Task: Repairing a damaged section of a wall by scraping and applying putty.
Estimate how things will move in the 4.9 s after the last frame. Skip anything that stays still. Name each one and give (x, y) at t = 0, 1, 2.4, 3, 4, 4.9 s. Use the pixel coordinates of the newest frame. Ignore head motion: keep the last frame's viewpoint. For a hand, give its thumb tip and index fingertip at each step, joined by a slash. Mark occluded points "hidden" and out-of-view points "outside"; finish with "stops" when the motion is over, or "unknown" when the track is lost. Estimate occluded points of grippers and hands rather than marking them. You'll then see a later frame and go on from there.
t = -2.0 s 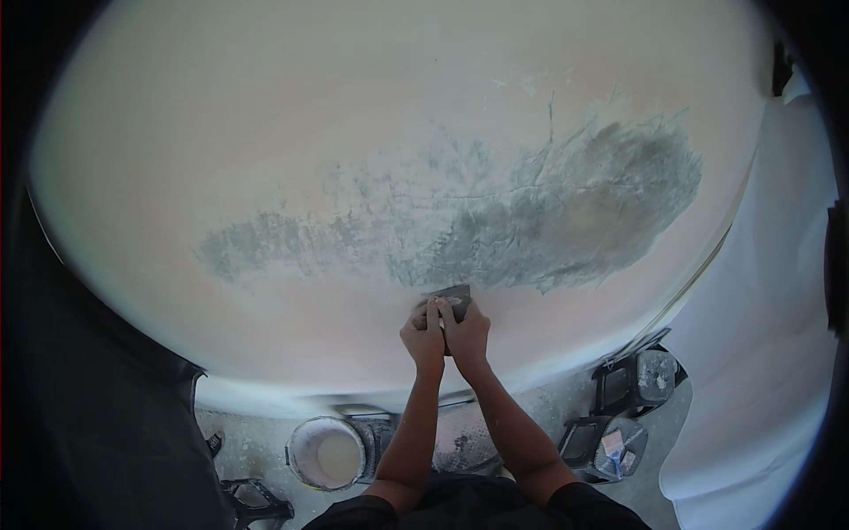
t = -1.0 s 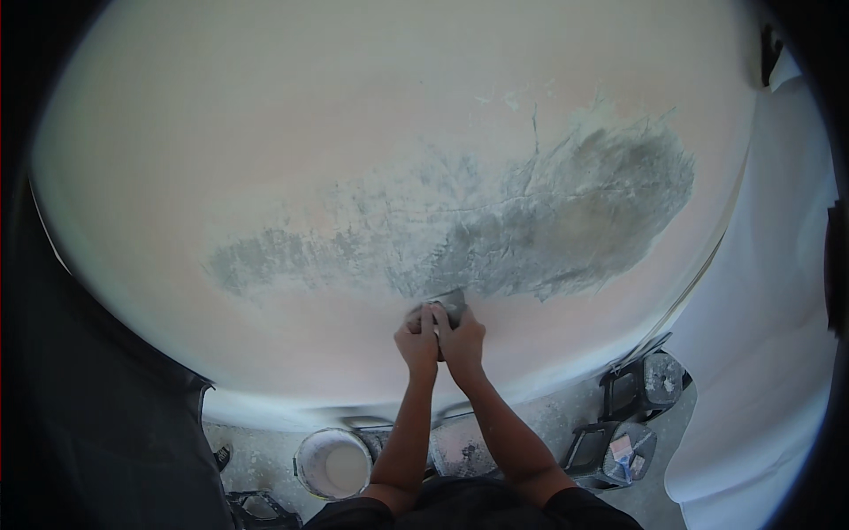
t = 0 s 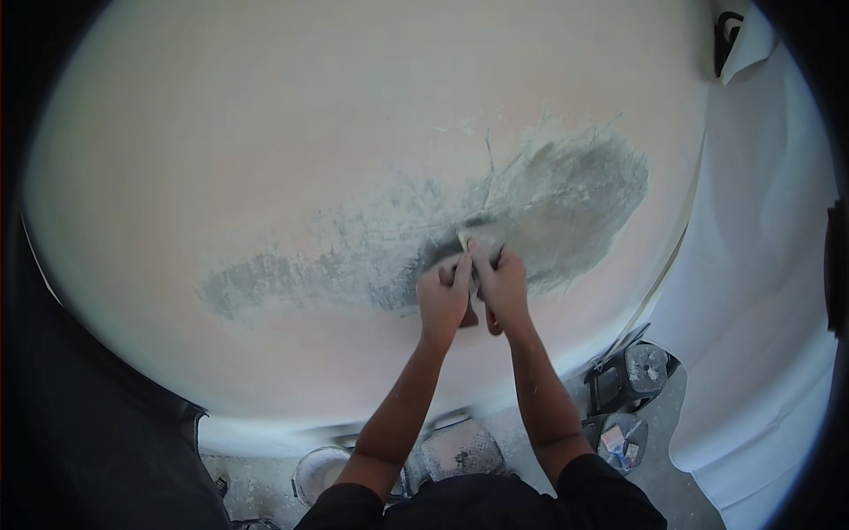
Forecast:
putty knife with orange-red handle: (487, 265) (491, 172) (497, 188) (492, 178) (494, 188) (491, 180)
scraper with dark brown handle: (458, 294) (461, 190) (469, 209) (465, 204) (463, 213) (461, 204)
left hand: (465, 257)/(466, 258) (466, 151)/(462, 172) (468, 160)/(468, 178) (471, 159)/(476, 167) (470, 168)/(478, 176) (464, 165)/(471, 177)
right hand: (472, 246)/(477, 262) (477, 149)/(483, 174) (483, 158)/(491, 186) (482, 154)/(485, 177) (482, 160)/(489, 189) (477, 157)/(485, 185)

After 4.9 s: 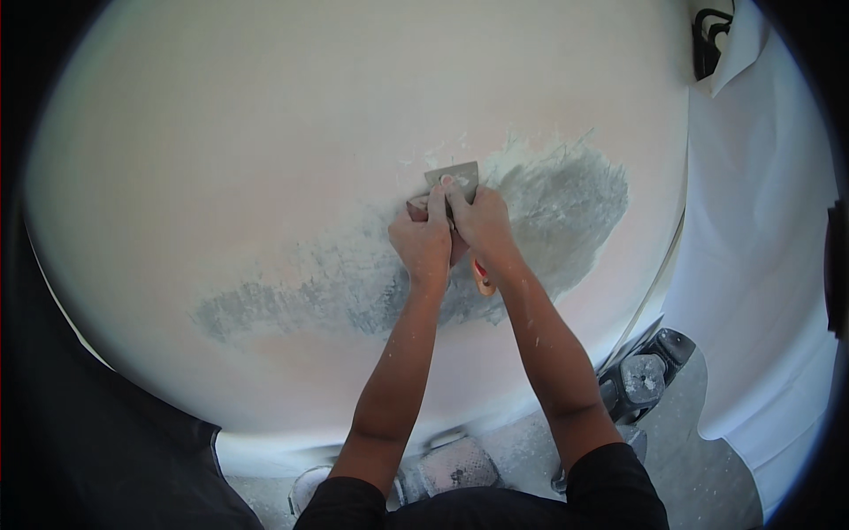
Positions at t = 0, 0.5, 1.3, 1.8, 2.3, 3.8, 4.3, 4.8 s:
putty knife with orange-red handle: (462, 203) (461, 204) (453, 203) (450, 217) (453, 206) stops
left hand: (433, 190)/(441, 201) (431, 187)/(441, 200) (425, 182)/(431, 195) (422, 190)/(429, 208) (427, 184)/(433, 203) (433, 191)/(433, 207) (428, 183)/(430, 200) (424, 182)/(424, 196)

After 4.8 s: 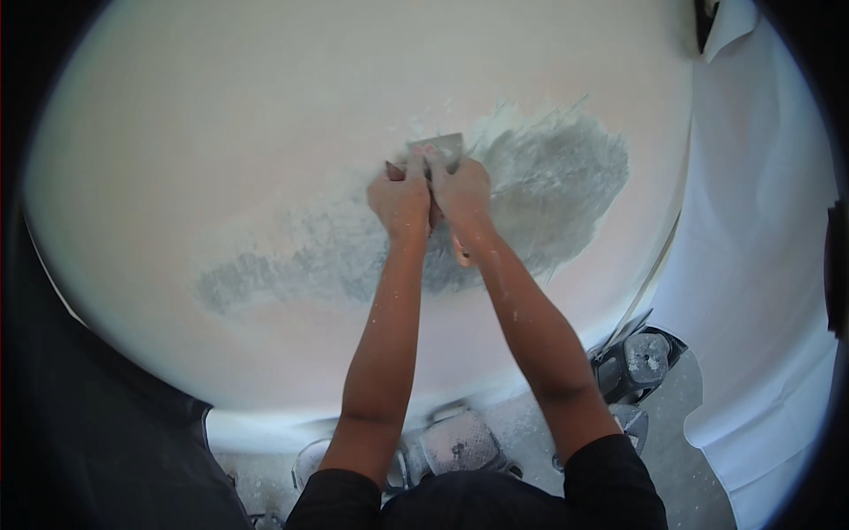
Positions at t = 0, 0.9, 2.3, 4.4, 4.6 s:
putty knife with orange-red handle: (444, 176) (439, 170) (529, 221) (419, 193) (425, 192)
scraper with dark brown handle: (413, 192) (404, 182) (352, 350) (296, 332) (296, 328)
left hand: (413, 149)/(414, 163) (415, 140)/(417, 151) (350, 320)/(353, 318) (302, 305)/(302, 309) (305, 311)/(308, 310)
right hand: (428, 143)/(444, 171) (423, 145)/(437, 172) (520, 243)/(508, 246) (402, 197)/(420, 148) (401, 201)/(421, 154)

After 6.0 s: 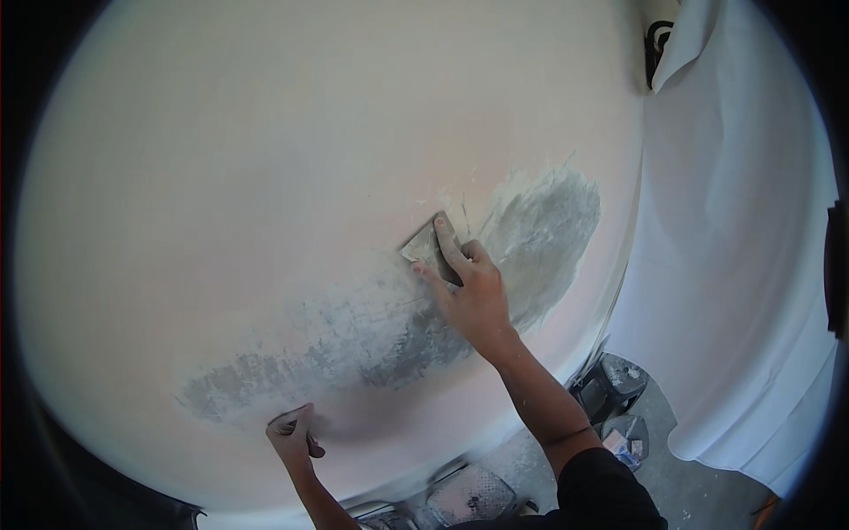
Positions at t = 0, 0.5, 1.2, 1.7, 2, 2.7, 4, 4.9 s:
putty knife with orange-red handle: (447, 261) (466, 243) (467, 230) (467, 227) (460, 224) (461, 222) (461, 229) (457, 230)
right hand: (424, 273)/(443, 221) (445, 237)/(477, 196) (443, 214)/(465, 225) (438, 217)/(459, 229) (435, 207)/(454, 220) (437, 205)/(455, 217) (433, 215)/(454, 230) (428, 212)/(451, 234)

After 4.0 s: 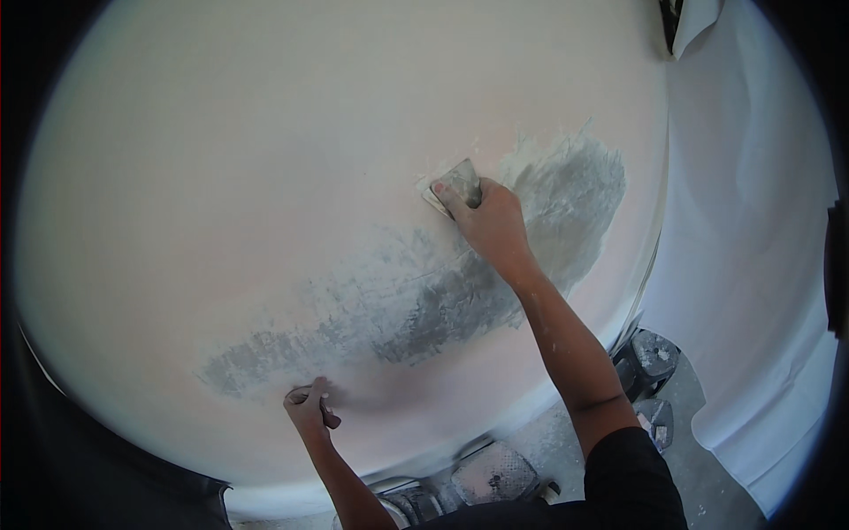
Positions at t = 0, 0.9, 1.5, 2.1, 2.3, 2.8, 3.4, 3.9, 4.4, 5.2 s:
putty knife with orange-red handle: (470, 204) (465, 205) (463, 211) (460, 216) (458, 215) (451, 206) (566, 475) (525, 465) (477, 246) (459, 218)
scraper with dark brown handle: (316, 404) (315, 406) (313, 405) (321, 405) (318, 416) (380, 448) outside (487, 482) (377, 468) (348, 457)
left hand: (320, 378)/(320, 396) (322, 379)/(322, 396) (320, 380)/(322, 395) (321, 374)/(320, 392) (321, 385)/(319, 403) (391, 413)/(391, 437) (472, 511)/(472, 518) (512, 464)/(502, 465) (391, 447)/(388, 455) (357, 435)/(354, 445)
right hand: (438, 191)/(464, 205) (432, 188)/(461, 209) (434, 187)/(465, 215) (428, 189)/(454, 208) (426, 188)/(454, 208) (422, 190)/(446, 209) (550, 476)/(560, 481) (511, 476)/(525, 462) (451, 228)/(473, 241) (432, 189)/(459, 220)

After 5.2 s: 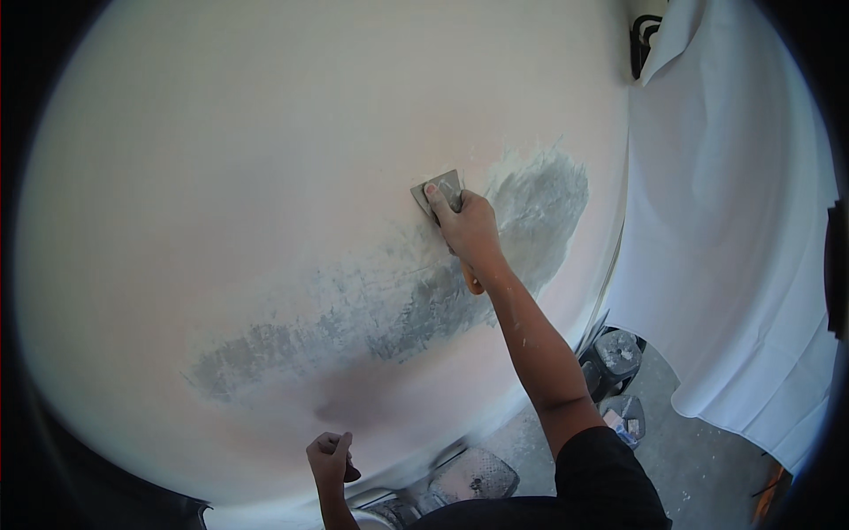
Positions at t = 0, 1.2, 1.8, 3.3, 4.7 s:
putty knife with orange-red handle: (450, 215) (448, 216) (460, 226) (430, 257) (461, 477)
scraper with dark brown handle: (341, 458) (341, 488) (371, 475) (352, 524) (436, 466)
left hand: (348, 435)/(347, 446) (344, 463)/(343, 475) (382, 449)/(379, 461) (350, 500)/(351, 510) (457, 464)/(453, 459)
right hand: (427, 188)/(448, 217) (427, 190)/(446, 218) (437, 203)/(451, 228) (415, 284)/(397, 230) (448, 489)/(453, 488)

